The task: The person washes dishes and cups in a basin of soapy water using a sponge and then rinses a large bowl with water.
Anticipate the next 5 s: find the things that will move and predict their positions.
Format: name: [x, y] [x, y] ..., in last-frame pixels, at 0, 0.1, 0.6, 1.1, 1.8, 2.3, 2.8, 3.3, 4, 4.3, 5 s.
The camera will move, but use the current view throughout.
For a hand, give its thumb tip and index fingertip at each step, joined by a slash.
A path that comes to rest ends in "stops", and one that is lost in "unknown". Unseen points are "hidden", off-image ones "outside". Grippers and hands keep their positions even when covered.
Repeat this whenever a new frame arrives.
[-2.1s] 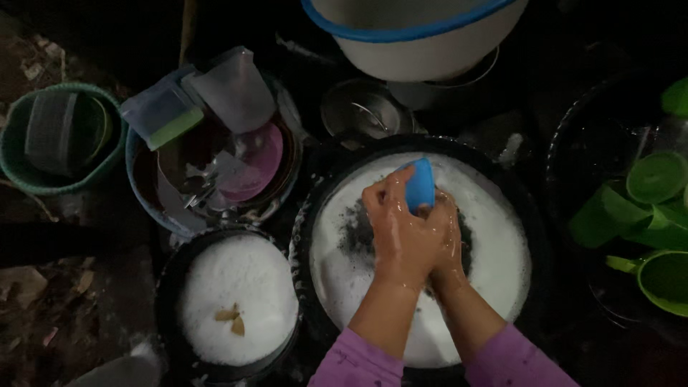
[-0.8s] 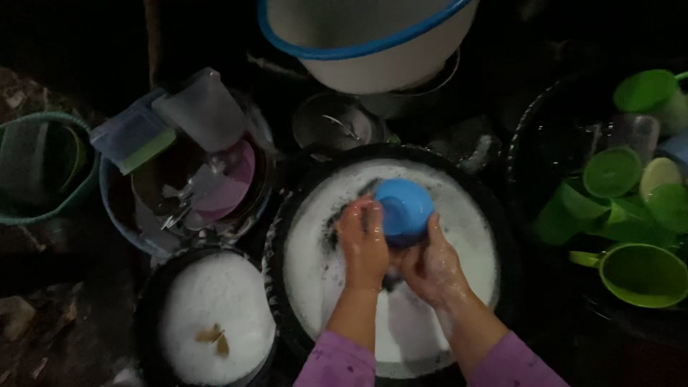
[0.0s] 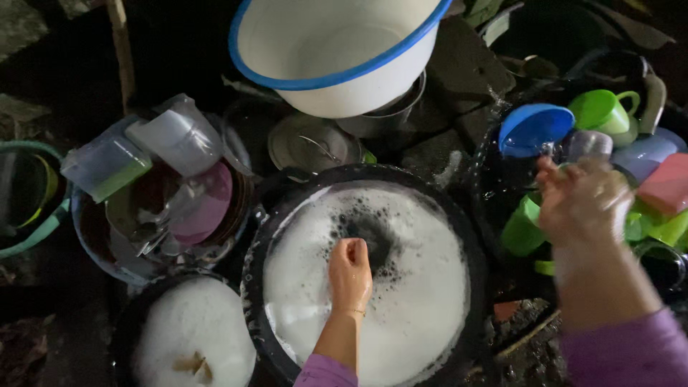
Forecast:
large white bowl with blue rim: [339, 45] [339, 45] [339, 45] [339, 45] outside outside outside outside outside outside outside
yellow sponge: [195, 367] [195, 367] [195, 367] [166, 385] outside outside outside outside hidden hidden hidden
left hand: [363, 239]/[361, 242] [361, 244]/[356, 263] [282, 262]/[277, 251] [235, 355]/[211, 350] outside outside outside outside outside outside outside
right hand: [576, 166]/[578, 167] [529, 175]/[523, 168] [358, 206]/[372, 187] [358, 134]/[350, 75] outside/[81, 99] outside outside outside outside outside outside

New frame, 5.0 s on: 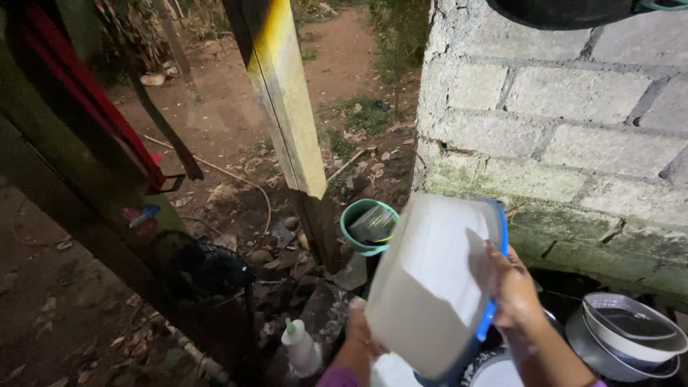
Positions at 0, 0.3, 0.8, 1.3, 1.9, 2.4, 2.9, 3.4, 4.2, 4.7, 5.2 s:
large white bowl with blue rim: [439, 282] [445, 256] [456, 300] [470, 261] [481, 269] [455, 273] [450, 272] [452, 270] [469, 261] [458, 291] [437, 282]
yellow sponge: [433, 278] [431, 283] [427, 295] [423, 307] [384, 308] [375, 278] [375, 293] [376, 257] [422, 319] [389, 255] [486, 323]
left hand: [359, 297]/[391, 297] [442, 291]/[427, 264] [368, 220]/[385, 222] [444, 309]/[418, 285] [391, 295]/[404, 293] [391, 282]/[382, 263] [386, 291]/[381, 277] [413, 301]/[400, 260] [430, 336]/[449, 314] [392, 286]/[402, 260] [509, 372]/[511, 343]
right hand: [492, 244]/[483, 241] [471, 245]/[463, 243] [540, 277]/[525, 264] [492, 268]/[490, 257] [553, 279]/[543, 271] [422, 347]/[432, 328] [501, 338]/[510, 325] [542, 310]/[546, 305] [562, 315]/[560, 301] [554, 330]/[552, 311] [527, 337]/[525, 309]

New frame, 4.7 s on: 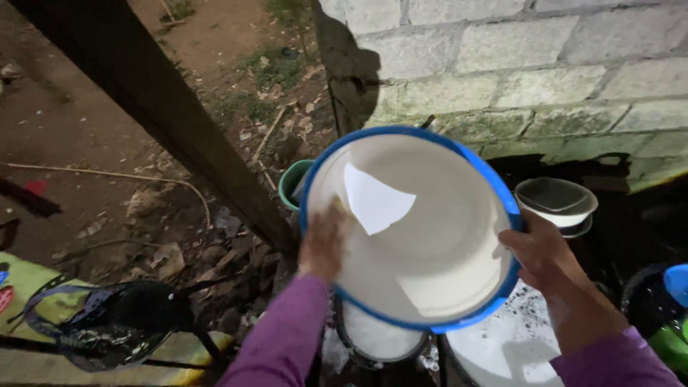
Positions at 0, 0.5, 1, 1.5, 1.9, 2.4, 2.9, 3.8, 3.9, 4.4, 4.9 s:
large white bowl with blue rim: [410, 228] [388, 226] [421, 221] [545, 258] [550, 293] [544, 305] [547, 294] [522, 301] [524, 300] [519, 306] [517, 315]
yellow sponge: [338, 213] [443, 245] [386, 251] [361, 306] stops
left hand: [347, 245]/[349, 215] [472, 282]/[467, 256] [378, 260]/[389, 248] [430, 304]/[431, 286] [467, 324]/[475, 305] [494, 357]/[491, 343] [496, 335]/[497, 318] [487, 351]/[482, 342] [488, 350]/[486, 341] [506, 379]/[502, 369] outside
right hand: [500, 236]/[495, 218] [479, 250]/[472, 224] [514, 242]/[518, 218] [613, 275]/[607, 261] [593, 290]/[591, 280] [506, 386]/[519, 370] [541, 351]/[530, 350] [523, 358]/[516, 360] [533, 367]/[536, 367] [541, 358]/[536, 362] outside

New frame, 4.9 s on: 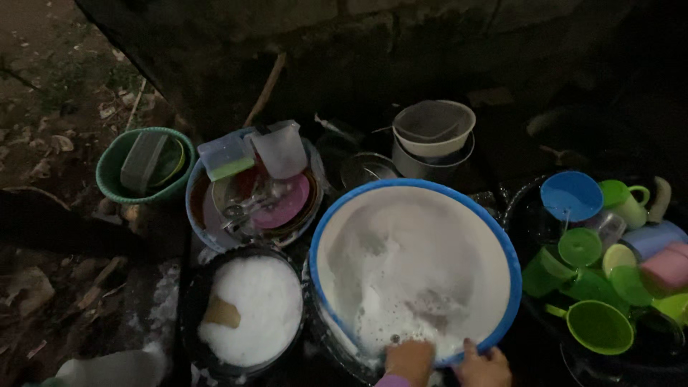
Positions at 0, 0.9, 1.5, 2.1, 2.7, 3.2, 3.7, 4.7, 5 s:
large white bowl with blue rim: [414, 272] [418, 317] [380, 238] [423, 168] [459, 210] [486, 199] [511, 188] [583, 191] [573, 162]
translucent green cup: [546, 273] [546, 273] [546, 273] [546, 273] [546, 273] [542, 272] [637, 257] [575, 108] outside
left hand: [421, 366]/[424, 356] [337, 339]/[324, 321] [410, 273]/[414, 257] [377, 255]/[378, 264] [363, 233]/[353, 228] [415, 250]/[407, 240] [424, 243]/[414, 235] [468, 225]/[449, 215] [478, 198]/[465, 194]
right hand: [466, 343]/[479, 347] [509, 341]/[499, 332] [411, 332]/[403, 323] [438, 339]/[431, 331] [546, 301]/[564, 279] [534, 265]/[548, 259] [601, 260]/[627, 258] [560, 151]/[567, 71] outside/[681, 146]

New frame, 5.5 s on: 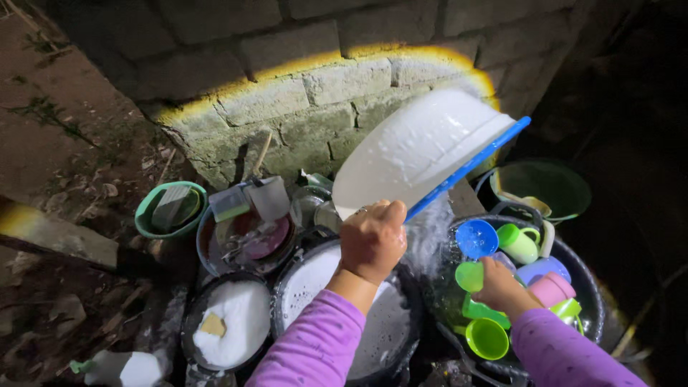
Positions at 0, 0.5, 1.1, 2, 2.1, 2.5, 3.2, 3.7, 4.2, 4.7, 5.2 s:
large white bowl with blue rim: [425, 156] [410, 185] [358, 219] [354, 221] [342, 225] [310, 233] [301, 206] [339, 228] [336, 277] [334, 255] [362, 256]
translucent green cup: [475, 301] [461, 300] [459, 253] [267, 195] [286, 173] [326, 208] [403, 260] [450, 293] [449, 283] [429, 261] [339, 188]
left hand: [396, 219]/[395, 218] [359, 220]/[354, 223] [302, 256]/[299, 252] [300, 226]/[297, 238] [284, 227]/[284, 233] [258, 232]/[252, 240] [294, 246]/[295, 250] [314, 237]/[318, 240] [287, 231]/[299, 219] [301, 240]/[288, 224] [326, 215]/[328, 218]
right hand: [474, 297]/[482, 259] [456, 310]/[446, 296] [456, 283]/[473, 254] [312, 218]/[286, 179] [326, 187]/[308, 154] [380, 217]/[356, 200] [436, 279]/[417, 243] [444, 322]/[457, 289] [447, 309]/[451, 300] [443, 282]/[442, 258] [374, 217]/[366, 171]

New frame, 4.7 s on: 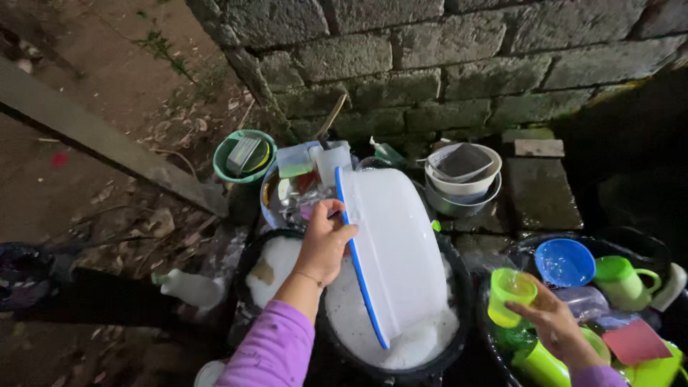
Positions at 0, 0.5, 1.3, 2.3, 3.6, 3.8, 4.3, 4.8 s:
large white bowl with blue rim: [390, 254] [421, 259] [384, 209] [396, 246] [394, 249] [383, 237] [392, 250] [360, 226]
translucent green cup: [510, 297] [452, 194] [468, 147] [510, 325] [429, 201] [433, 190] [372, 171] [449, 166]
left hand: [356, 229]/[345, 208] [389, 205]/[391, 207] [352, 154]/[346, 160] [332, 215]/[337, 222] [344, 211]/[352, 220] [318, 203]/[328, 216] [382, 208]/[368, 206] [347, 179]/[345, 174]
right hand: [513, 306]/[517, 276] [449, 225]/[450, 166] [480, 162]/[455, 122] [502, 339]/[520, 326] [442, 231]/[412, 174] [437, 224]/[414, 164] [396, 197]/[343, 155] [476, 200]/[421, 141]

